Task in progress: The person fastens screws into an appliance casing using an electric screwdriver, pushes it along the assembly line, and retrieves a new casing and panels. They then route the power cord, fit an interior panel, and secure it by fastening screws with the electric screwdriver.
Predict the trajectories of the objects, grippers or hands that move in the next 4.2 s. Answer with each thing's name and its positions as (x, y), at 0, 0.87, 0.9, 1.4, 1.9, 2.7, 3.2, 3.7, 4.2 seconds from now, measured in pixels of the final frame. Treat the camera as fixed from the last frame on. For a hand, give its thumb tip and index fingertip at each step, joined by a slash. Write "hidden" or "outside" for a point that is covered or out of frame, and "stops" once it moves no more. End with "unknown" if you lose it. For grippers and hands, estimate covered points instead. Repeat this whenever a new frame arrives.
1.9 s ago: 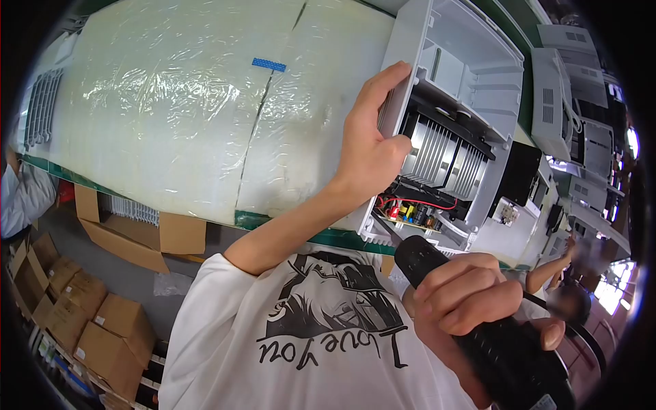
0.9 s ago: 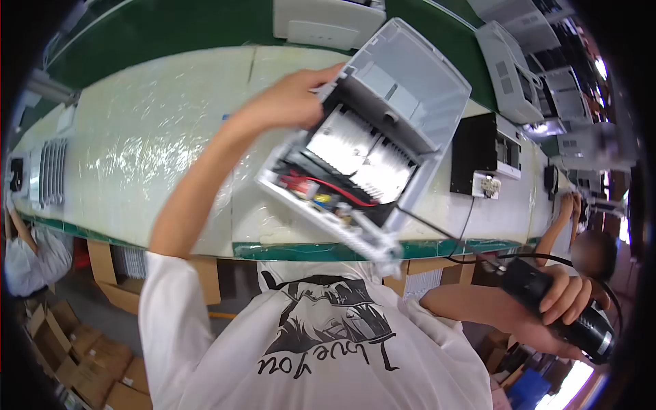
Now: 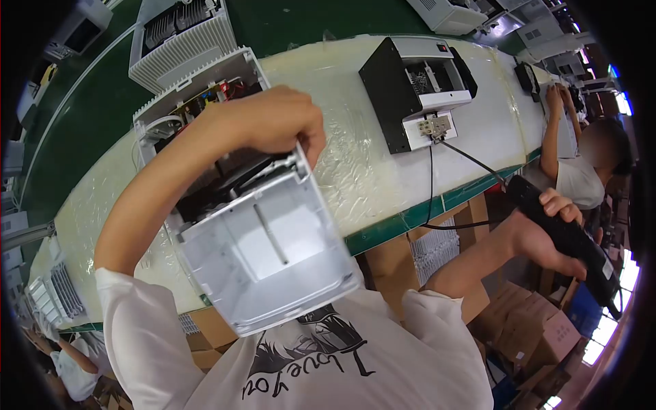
white appliance casing: (246, 190) (226, 198) (225, 197) (231, 197) (233, 193) (238, 195) (235, 198) (233, 194) (238, 192)
black electric screwdriver: (559, 231) (527, 118) (535, 135) (508, 252) (384, 213) (310, 208) (294, 207) (590, 230) (556, 146)
left hand: (289, 147)/(307, 161) (264, 332)/(266, 261) (265, 332)/(266, 265) (272, 326)/(251, 292) (273, 322)/(248, 292) (276, 318)/(248, 289) (276, 324)/(248, 290) (277, 326)/(251, 291) (287, 324)/(254, 288)
right hand: (571, 295)/(594, 226) (570, 88)/(544, 65) (586, 107)/(558, 78) unknown

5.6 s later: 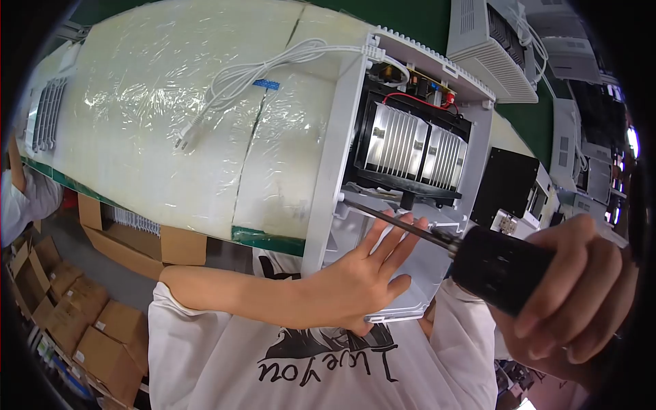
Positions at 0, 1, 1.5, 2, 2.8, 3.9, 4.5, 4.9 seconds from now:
white appliance casing: (400, 184) (387, 178) (388, 178) (386, 179) (405, 183) (460, 148) (461, 154) (455, 167)
black electric screwdriver: (538, 285) (457, 349) (462, 339) (467, 337) (561, 337) (545, 321) (574, 233) (559, 332)
left hand: (363, 322)/(402, 271) (379, 332)/(416, 268) (365, 328)/(398, 280) (363, 331)/(402, 282) (373, 324)/(384, 280) (422, 259)/(434, 236) (440, 226)/(440, 221) (438, 222)/(437, 218)
right hand: (551, 333)/(570, 317) (377, 356)/(425, 318) (405, 403)/(449, 343) outside/(448, 357) (550, 399)/(569, 363) (542, 354)/(566, 320) (590, 253)/(585, 230) (579, 353)/(579, 327)

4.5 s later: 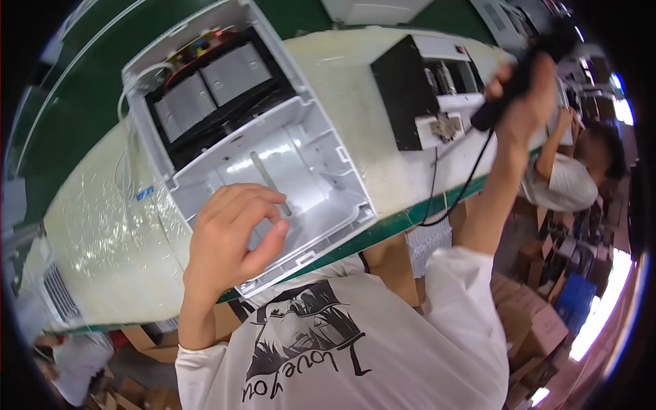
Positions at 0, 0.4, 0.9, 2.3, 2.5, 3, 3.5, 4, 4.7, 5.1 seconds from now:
white appliance casing: (246, 138) (254, 149) (255, 147) (256, 141) (256, 138) (264, 135) (273, 143) (277, 144) (275, 145) (266, 142)
black electric screwdriver: (523, 77) (574, 279) (507, 270) (583, 275) (581, 229) (558, 96) (594, 242) (536, 346) (452, 336) (425, 344)
left hand: (283, 219)/(274, 215) (286, 213)/(277, 212) (283, 210)/(277, 209) (229, 220)/(230, 231) (214, 230)/(220, 241) (238, 226)/(242, 242) (245, 223)/(244, 238) (223, 244)/(244, 246) (232, 239)/(243, 247) (217, 240)/(238, 254)

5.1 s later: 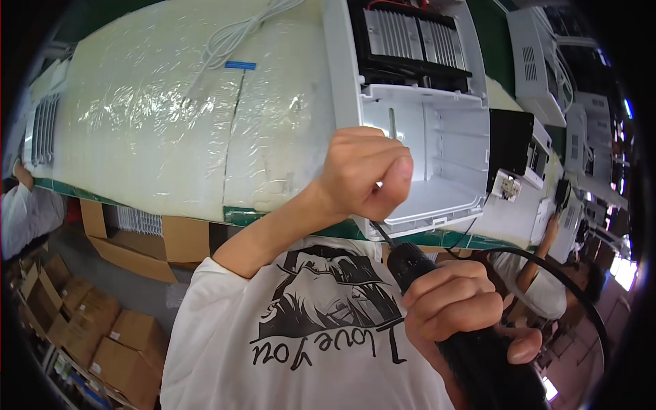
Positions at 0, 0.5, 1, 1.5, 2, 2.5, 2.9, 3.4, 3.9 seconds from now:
white appliance casing: (410, 108) (412, 105) (400, 100) (396, 94) outside hidden (580, 139) stops
black electric screwdriver: (466, 333) (519, 350) (544, 233) (512, 200) stops
white appliance casing: (538, 67) (538, 67) (538, 67) (538, 67) (538, 67) (548, 79) (548, 76) (518, 29) (489, 53)
left hand: (401, 155)/(386, 181) (410, 162)/(392, 175) (252, 8)/outside (353, 106)/(324, 58) outside outside outside (530, 6)/(534, 27) (431, 28)/(452, 40)
right hand: (506, 365)/(442, 327) outside/(564, 337) (550, 223)/(552, 225) (496, 236)/(488, 202) unknown

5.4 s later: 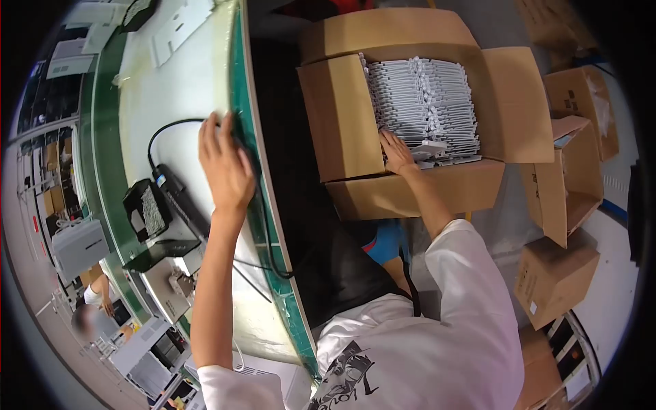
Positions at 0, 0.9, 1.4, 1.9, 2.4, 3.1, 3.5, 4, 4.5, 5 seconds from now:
stack of white plastic panels: hidden hidden hidden hidden hidden (350, 157) (357, 160) (388, 162) (222, 371) outside
open cardboard box: (420, 118) (398, 124) (414, 116) stops
right hand: (387, 164)/(380, 134) (317, 168)/(298, 152) (359, 160)/(346, 140) (353, 164)/(347, 148) (356, 166)/(351, 150) (352, 165)/(350, 153) (353, 162)/(354, 153) (425, 180)/(436, 134) (272, 393)/(254, 345) outside

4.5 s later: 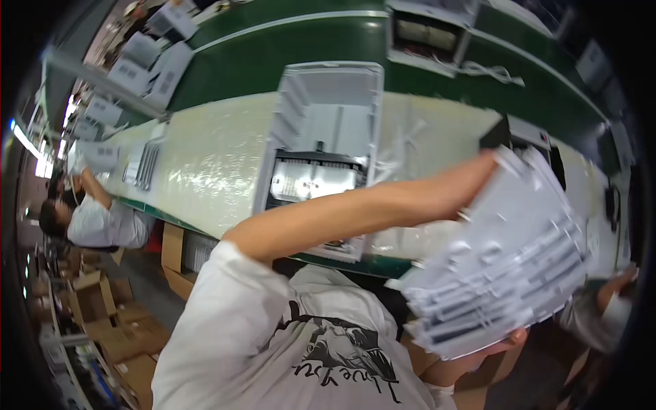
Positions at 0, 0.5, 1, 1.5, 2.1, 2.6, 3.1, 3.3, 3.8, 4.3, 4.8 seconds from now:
stack of white plastic panels: (497, 261) (194, 186) (210, 152) hidden hidden hidden hidden hidden hidden (208, 157) (208, 157)
stack of white plastic panels: hidden hidden hidden hidden hidden hidden (464, 304) (464, 309) (489, 327) (555, 335) (176, 120)
left hand: (495, 155)/(504, 177) (167, 200)/(187, 178) (186, 152)/(195, 152) (174, 143)/(172, 135) (173, 169)/(166, 161) (169, 192)/(162, 187) (168, 205)/(164, 203) (165, 193)/(164, 193) (191, 173)/(182, 173) (196, 182)/(191, 175) (161, 150)/(177, 139)
right hand: (497, 342)/(504, 307) (179, 184)/(216, 145) (485, 198)/(468, 170) (478, 311)/(487, 317) (476, 290)/(490, 287) (475, 289)/(487, 286) (473, 296)/(489, 290) (472, 297)/(488, 292) (489, 340)/(495, 343) (516, 330)/(521, 317) (181, 102)/(188, 102)

